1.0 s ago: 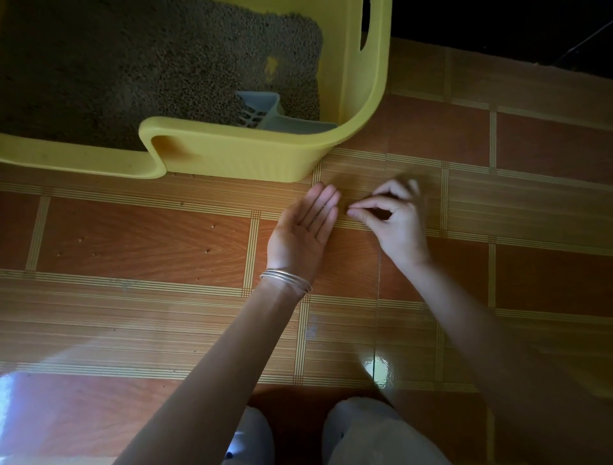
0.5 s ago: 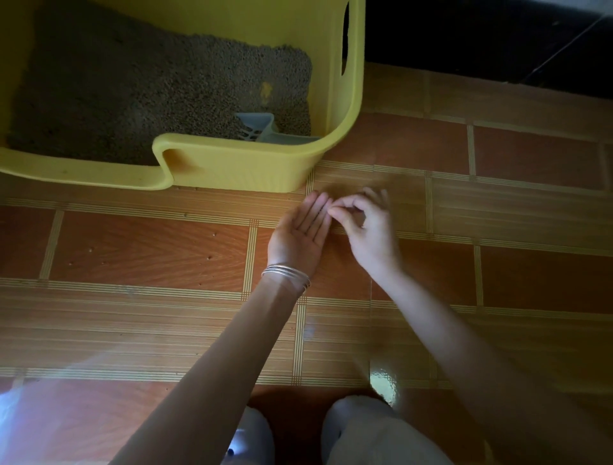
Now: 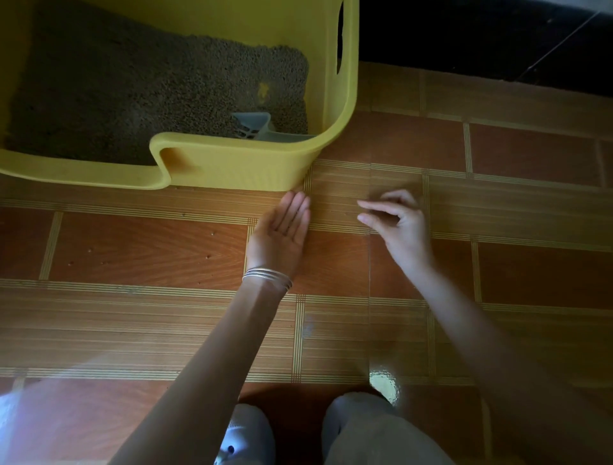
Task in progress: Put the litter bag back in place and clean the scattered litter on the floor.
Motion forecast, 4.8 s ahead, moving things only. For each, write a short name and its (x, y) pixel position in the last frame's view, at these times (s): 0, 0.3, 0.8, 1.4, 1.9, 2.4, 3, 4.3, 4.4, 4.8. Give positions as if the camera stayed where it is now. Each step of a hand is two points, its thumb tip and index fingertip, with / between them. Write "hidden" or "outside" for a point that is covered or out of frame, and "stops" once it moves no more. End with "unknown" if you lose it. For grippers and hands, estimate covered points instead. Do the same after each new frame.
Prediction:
small grey cat litter granules: (289, 220) (293, 221) (299, 220) (319, 228) (364, 164) hidden hidden hidden hidden hidden
left hand: (281, 209)/(302, 196) (283, 210)/(305, 196) (288, 209)/(310, 196) (307, 215)/(335, 202) (367, 148)/(406, 128) unknown
right hand: (356, 217)/(361, 196) (342, 215)/(343, 203) (338, 210)/(341, 214) (348, 219)/(338, 211) (539, 175)/(523, 117) unknown

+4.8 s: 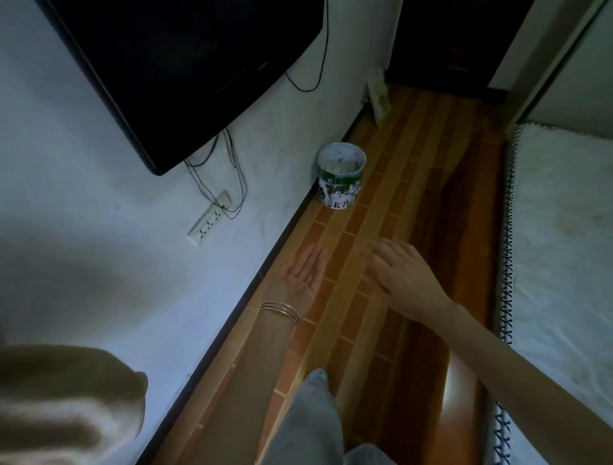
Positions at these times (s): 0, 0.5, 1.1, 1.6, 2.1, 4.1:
small grey cat litter granules: (304, 272) (325, 162) (377, 109) hidden hidden hidden
left hand: (300, 258)/(319, 250) (325, 154)/(340, 146) (377, 112)/(390, 101) unknown
right hand: (365, 275)/(363, 258) (383, 160)/(382, 151) (428, 103)/(424, 98) (421, 83)/(415, 82) (401, 48)/(396, 50) (367, 88)/(360, 88)

